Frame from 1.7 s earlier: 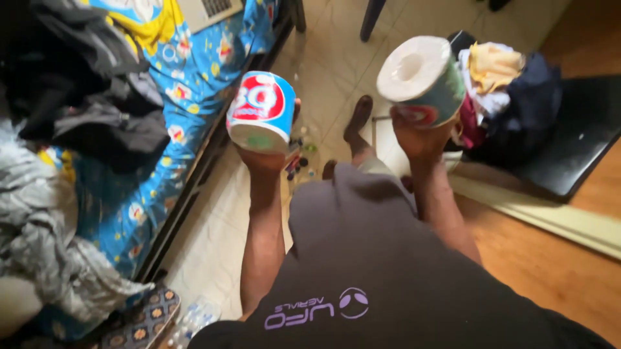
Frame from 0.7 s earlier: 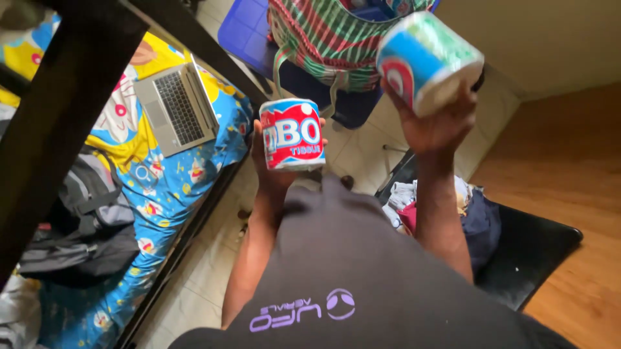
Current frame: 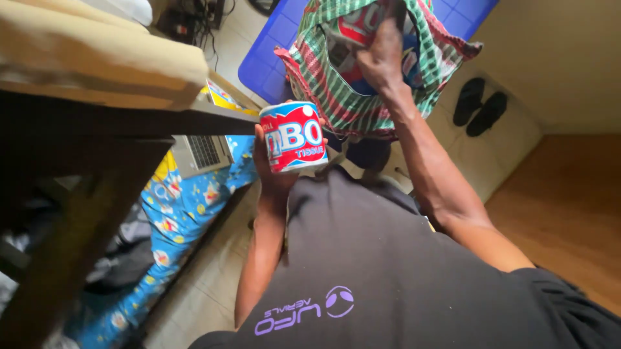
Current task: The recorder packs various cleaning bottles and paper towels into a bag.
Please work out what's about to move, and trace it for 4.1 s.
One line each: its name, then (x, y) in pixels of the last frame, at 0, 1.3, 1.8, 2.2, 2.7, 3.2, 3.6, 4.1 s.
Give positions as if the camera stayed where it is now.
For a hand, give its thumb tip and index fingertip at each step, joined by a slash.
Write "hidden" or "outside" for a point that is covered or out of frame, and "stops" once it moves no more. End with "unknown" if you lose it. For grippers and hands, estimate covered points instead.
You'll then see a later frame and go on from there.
red and blue wrapped tissue roll: (293, 137) (352, 142) (323, 118) (323, 108) (316, 107) (409, 31) (391, 53) (356, 57)
red and blue wrapped tissue roll: (367, 23) (349, 20) (352, 29) (351, 29) (360, 20) hidden hidden hidden
green and red striped woven bag: (374, 68) (374, 68) (374, 68) (374, 68) (374, 68) (374, 68) (399, 88) (400, 80)
left hand: (253, 126)/(291, 100) (315, 155)/(341, 109) (283, 124)/(309, 86) (286, 113)/(307, 76) (282, 121)/(293, 93) (363, 41)/(347, 26) (335, 70)/(329, 76) (342, 64)/(334, 64)
right hand: (352, 44)/(375, 6) (351, 47)/(345, 25) (368, 39)/(365, 2) (363, 48)/(361, 15) (384, 59)/(383, 38) (435, 37)/outside (396, 73)/(413, 24) (362, 79)/(357, 39)

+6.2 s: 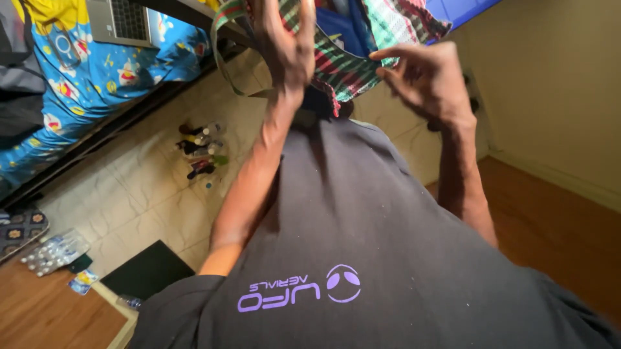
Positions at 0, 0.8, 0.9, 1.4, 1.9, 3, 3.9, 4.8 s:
green and red striped woven bag: (349, 47) (333, 20) (332, 21) (321, 19) (320, 17) (327, 24) (343, 21) (318, 13)
right hand: (387, 66)/(381, 55) (390, 62)/(385, 69) (390, 63)/(386, 71) (393, 72)/(393, 80) (384, 70)/(380, 72) (387, 67)/(384, 78) (393, 71)/(399, 82) (357, 43)/(371, 40)

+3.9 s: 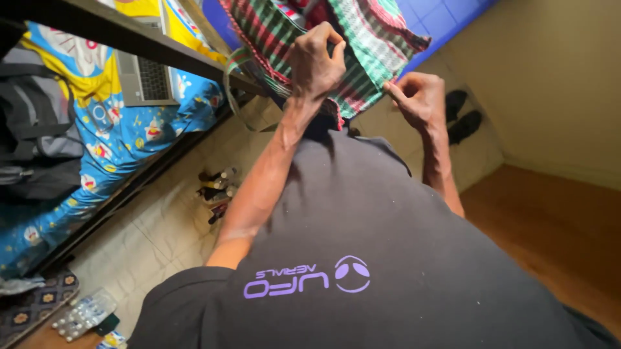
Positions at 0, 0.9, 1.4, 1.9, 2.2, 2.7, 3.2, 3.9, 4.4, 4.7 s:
green and red striped woven bag: (335, 48) (312, 44) (315, 53) (325, 52) (316, 34) outside (321, 41) (332, 74) (325, 78) (333, 86)
right hand: (386, 82)/(393, 91) (350, 62)/(361, 57) (352, 90)/(347, 69) (354, 51)/(349, 42) (395, 3)/outside outside outside (338, 21)/(333, 8) (366, 56)/(359, 44) (377, 67)/(379, 53)

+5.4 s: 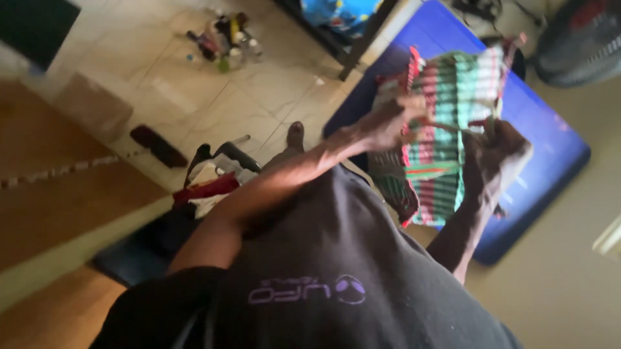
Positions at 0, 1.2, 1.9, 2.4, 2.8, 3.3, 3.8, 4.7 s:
green and red striped woven bag: (441, 136) (439, 136) (263, 80) (37, 9) outside outside outside outside
left hand: (430, 137)/(426, 124) (458, 147)/(464, 143) (301, 107)/(294, 108) (102, 4)/(101, 11) outside outside outside outside
right hand: (472, 136)/(479, 126) (467, 142)/(472, 139) (301, 65)/(318, 66) (97, 18)/outside outside outside outside outside

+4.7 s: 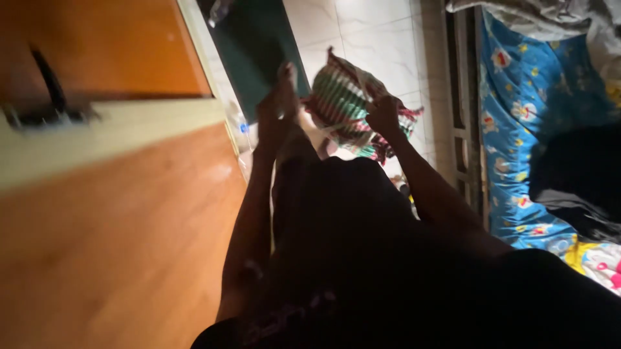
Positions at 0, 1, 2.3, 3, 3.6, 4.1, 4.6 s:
green and red striped woven bag: (359, 107) (353, 58) (348, 56) (358, 61) stops
left hand: (299, 111)/(293, 100) (213, 37)/(222, 28) (281, 42)/(284, 43) (281, 70)/(281, 71) (285, 11)/(285, 13) outside outside
right hand: (371, 111)/(366, 96) (368, 48)/(374, 47) (357, 55)/(364, 44) (365, 101)/(365, 96) (355, 92)/(352, 89) outside outside

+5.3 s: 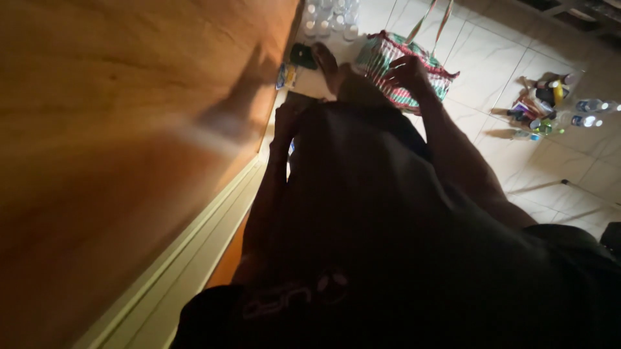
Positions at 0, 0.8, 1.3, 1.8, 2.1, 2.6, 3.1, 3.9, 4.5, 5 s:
dark green plastic container: (302, 55) (302, 55) (302, 55) (302, 55) (302, 55) (302, 55) (302, 55) (314, 62) (328, 73) (342, 54)
blue and yellow sachet: (285, 78) (285, 78) (285, 78) (285, 78) (285, 78) (285, 78) (285, 78) (294, 70) (304, 93) (347, 80)
left hand: (306, 108)/(299, 112) (311, 117)/(311, 111) (323, 125)/(322, 121) (352, 99)/(350, 89) (348, 100)/(340, 77) (315, 80)/(304, 64) (294, 80)/(281, 76) (286, 78)/(286, 82) (304, 98)/(304, 105) (344, 89)/(335, 69)
right hand: (395, 63)/(390, 65) (412, 66)/(409, 66) (407, 91)/(403, 92) (370, 88)/(368, 85) (373, 84)/(372, 83) (340, 84)/(336, 80) (328, 80)/(327, 69) (315, 79)/(318, 56) (332, 96)/(342, 67) (359, 73)/(348, 46)

